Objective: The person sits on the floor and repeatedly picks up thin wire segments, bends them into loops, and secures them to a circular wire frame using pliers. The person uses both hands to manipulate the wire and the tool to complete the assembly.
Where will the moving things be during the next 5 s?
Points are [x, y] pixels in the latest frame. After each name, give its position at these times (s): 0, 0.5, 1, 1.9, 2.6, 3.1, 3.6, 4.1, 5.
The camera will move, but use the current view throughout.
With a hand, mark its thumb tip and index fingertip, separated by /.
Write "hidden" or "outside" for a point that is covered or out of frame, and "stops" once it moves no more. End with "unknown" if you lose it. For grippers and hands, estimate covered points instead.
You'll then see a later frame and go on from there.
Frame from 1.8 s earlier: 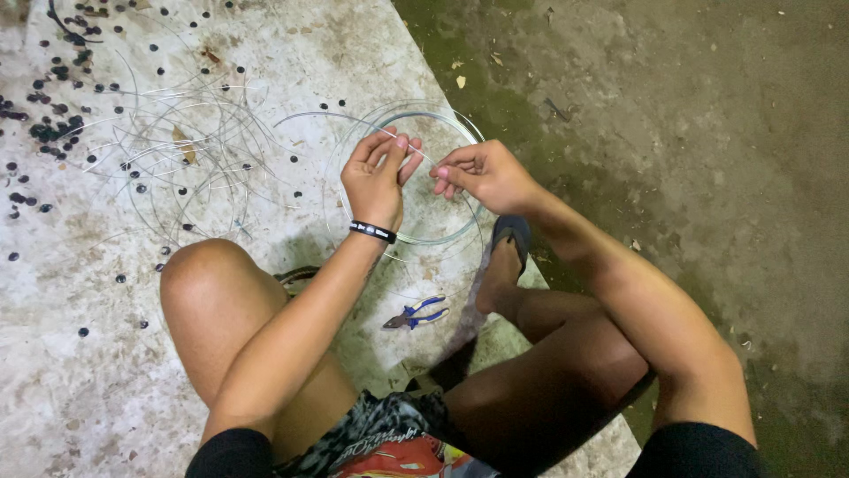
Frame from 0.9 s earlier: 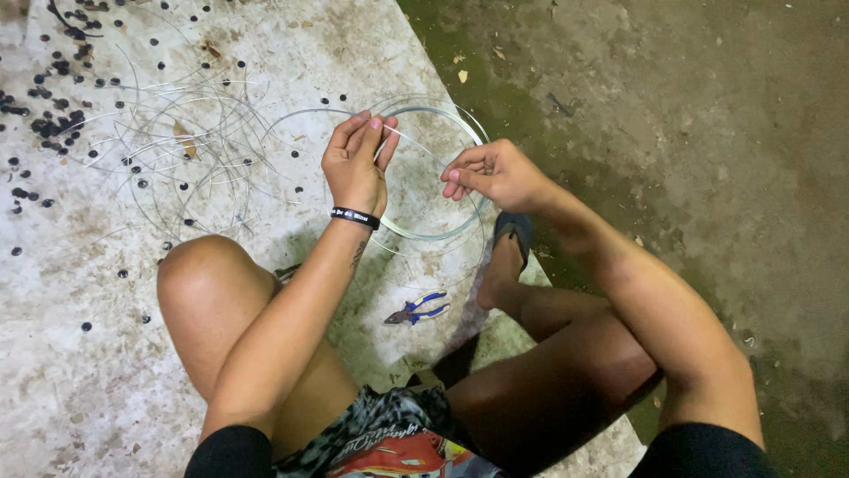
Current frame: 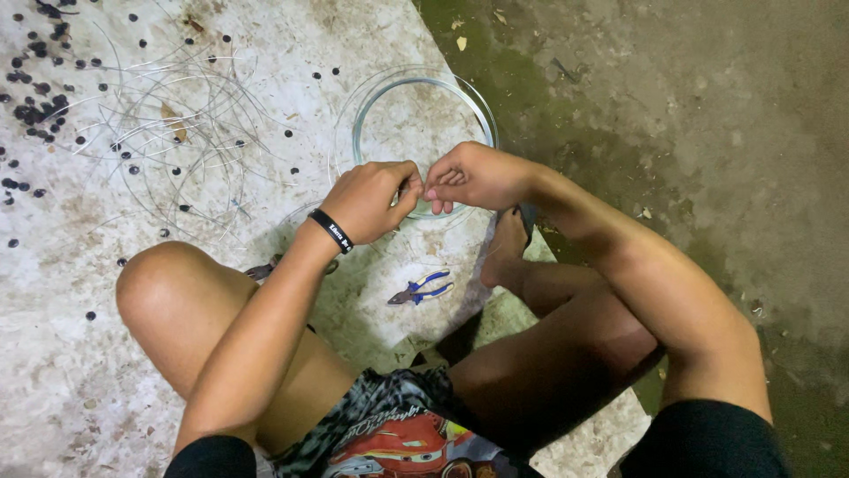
blue-handled pliers: [418, 289] [418, 289] [418, 289] [412, 294] [420, 219] [430, 196] [434, 192] [436, 193] [440, 195]
thin wire segment: [422, 194] [411, 180] [419, 184] [413, 175] [408, 176] [417, 183] [420, 183] stops
left hand: [417, 190]/[410, 190] [410, 178]/[404, 177] [418, 186]/[413, 182] [415, 172]/[408, 175] [411, 175]/[406, 176] [421, 183]/[415, 183] [422, 184]/[417, 184] stops
right hand: [432, 197]/[429, 204] [440, 186]/[440, 193] [431, 190]/[432, 195] [420, 291]/[409, 278] [405, 223]/[407, 201] [416, 200]/[417, 176] [417, 190]/[416, 178] [418, 189]/[417, 179] [414, 184]/[420, 184]

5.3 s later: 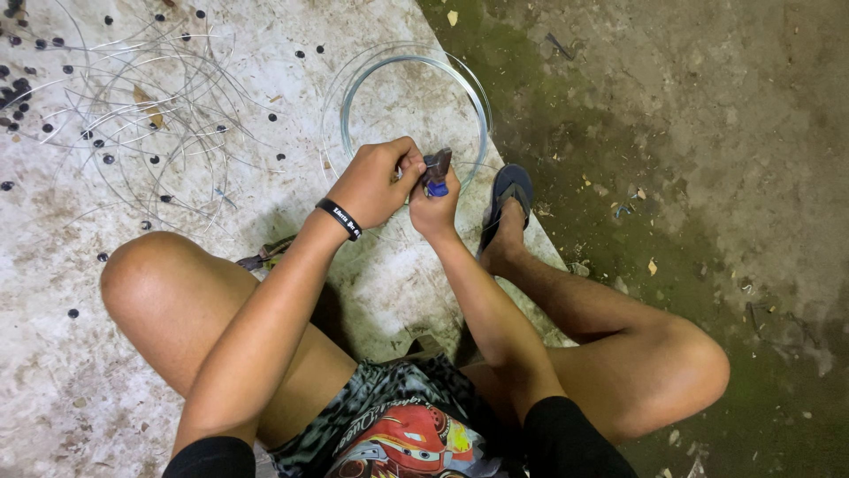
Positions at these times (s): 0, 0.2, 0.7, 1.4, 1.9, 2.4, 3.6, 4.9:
blue-handled pliers: [436, 177] [437, 173] [439, 171] [403, 173] [382, 164] [376, 149] [399, 279] [399, 279]
thin wire segment: [419, 166] [418, 163] [412, 161] [386, 143] [380, 143] [369, 124] [323, 153] [98, 26]
left hand: [422, 166]/[415, 166] [418, 163]/[410, 165] [411, 158]/[406, 162] [385, 136]/[389, 134] [385, 144]/[386, 145] [374, 116]/[379, 117] [322, 151]/[326, 152] [100, 3]/[116, 11]
right hand: [410, 166]/[414, 160] [412, 165]/[416, 162] [414, 163]/[420, 165] [383, 181]/[393, 179] [368, 170]/[376, 156] [370, 153]/[378, 138] [395, 157]/[387, 142] [464, 117]/[458, 120]

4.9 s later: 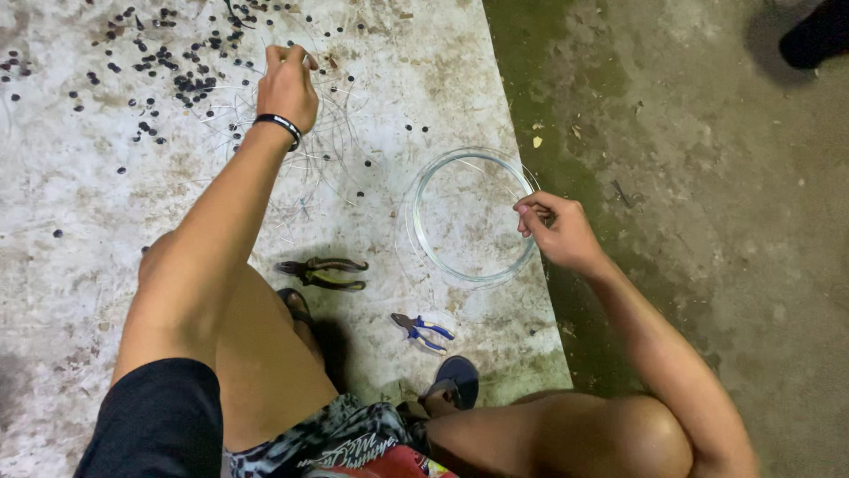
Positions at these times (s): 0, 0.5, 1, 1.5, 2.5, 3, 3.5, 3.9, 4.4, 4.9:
thin wire segment: hidden [445, 189] [464, 184] [454, 181] [455, 177] [454, 177] [453, 178] [465, 185] stops
left hand: [308, 52]/[314, 59] [429, 162]/[456, 157] [439, 162]/[464, 149] [453, 168]/[459, 153] [447, 168]/[432, 146] [444, 166]/[431, 152] [446, 169]/[430, 150] [458, 177]/[448, 157] [465, 183]/[461, 172] [467, 184]/[461, 173]
right hand: [524, 211]/[518, 213] [501, 217]/[493, 214] [492, 232]/[487, 221] [491, 242]/[483, 240] [492, 244]/[481, 241] [494, 246]/[484, 242] [490, 243]/[479, 238] [490, 240]/[478, 227] [489, 242]/[480, 240] [488, 244]/[481, 242]

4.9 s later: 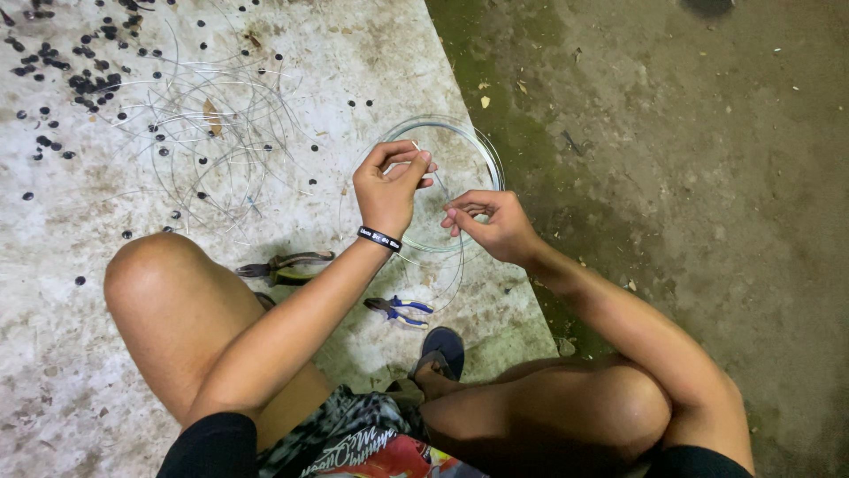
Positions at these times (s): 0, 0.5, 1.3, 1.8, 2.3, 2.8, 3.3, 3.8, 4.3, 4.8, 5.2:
thin wire segment: [427, 159] [420, 156] [444, 186] [417, 151] [446, 181] [415, 156] [433, 167] [426, 159] [444, 209] [441, 226] [399, 210]
left hand: [423, 155]/[415, 145] [415, 150]/[404, 135] [447, 186]/[438, 167] [421, 157]/[411, 142] [449, 190]/[445, 175] [411, 150]/[405, 140] [436, 174]/[433, 162] [424, 159]/[421, 149] [450, 217]/[444, 210] [440, 222]/[428, 220] [403, 202]/[396, 206]
right hand: [454, 214]/[446, 213] [455, 214]/[445, 211] [457, 210]/[448, 210] [454, 222]/[446, 222] [459, 215]/[450, 213] [455, 224]/[447, 226] [457, 218]/[449, 222] [460, 219]/[455, 223] [453, 230]/[446, 234] [446, 240]/[447, 236] [428, 347]/[431, 328]

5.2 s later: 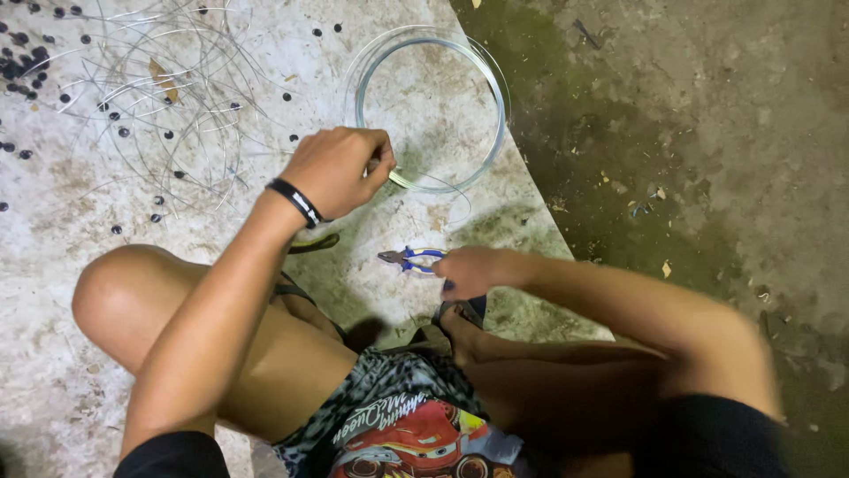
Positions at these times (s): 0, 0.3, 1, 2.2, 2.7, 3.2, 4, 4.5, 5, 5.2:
blue-handled pliers: [411, 259] [405, 259] [396, 189] [405, 167] [404, 167] [410, 169] [402, 168] [397, 168] [387, 158] [381, 157]
thin wire segment: [386, 169] [376, 168] [377, 152] [387, 154] [387, 154] [391, 156] [359, 144] [393, 151] [386, 142] [380, 141]
left hand: [389, 159]/[382, 163] [378, 165]/[371, 167] [379, 149]/[374, 155] [388, 153]/[382, 155] [388, 153]/[382, 155] [396, 156]/[387, 158] [365, 120]/[355, 109] [395, 158]/[395, 155] [389, 149]/[391, 139] [383, 146]/[385, 138]
right hand: [446, 298]/[446, 278] [415, 278]/[413, 246] [373, 201]/[377, 190] [385, 175]/[389, 145] [383, 176]/[387, 144] [384, 161]/[390, 157] [378, 168]/[393, 173] [384, 176]/[392, 165] [375, 159]/[379, 152] [369, 167]/[375, 155]

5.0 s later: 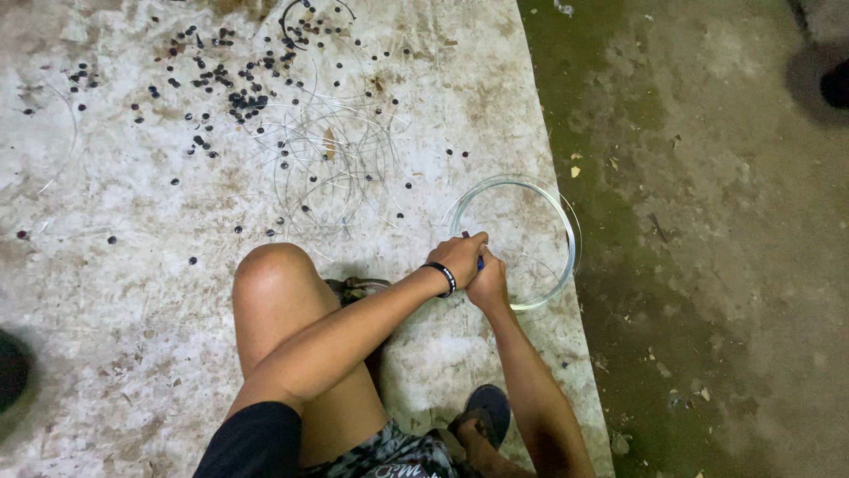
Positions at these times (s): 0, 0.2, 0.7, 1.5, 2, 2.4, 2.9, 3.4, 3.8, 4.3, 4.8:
blue-handled pliers: [476, 258] [472, 255] [441, 314] [457, 368] stops
thin wire segment: [480, 246] [476, 243] [473, 226] [453, 190] [401, 144] hidden hidden hidden hidden hidden hidden
thin wire segment: hidden hidden hidden hidden hidden [494, 212] [492, 220] [497, 217] [497, 219] [501, 229] [501, 229]
left hand: [481, 252]/[484, 245] [477, 247]/[479, 243] [474, 229]/[474, 229] [453, 191]/[454, 191] [419, 154]/[423, 141] [491, 202]/[509, 214] [484, 205]/[505, 207] [499, 218]/[511, 208] [503, 220]/[505, 194] [505, 226]/[509, 206] [505, 224]/[505, 206]
right hand: [464, 255]/[468, 251] [456, 259]/[463, 253] [436, 318]/[440, 305] [521, 269]/[514, 263] [526, 269]/[517, 264] [495, 276]/[493, 264] [486, 278]/[486, 266] [477, 283]/[472, 273] [476, 283]/[473, 276] [484, 277]/[476, 266] [486, 276]/[479, 267]

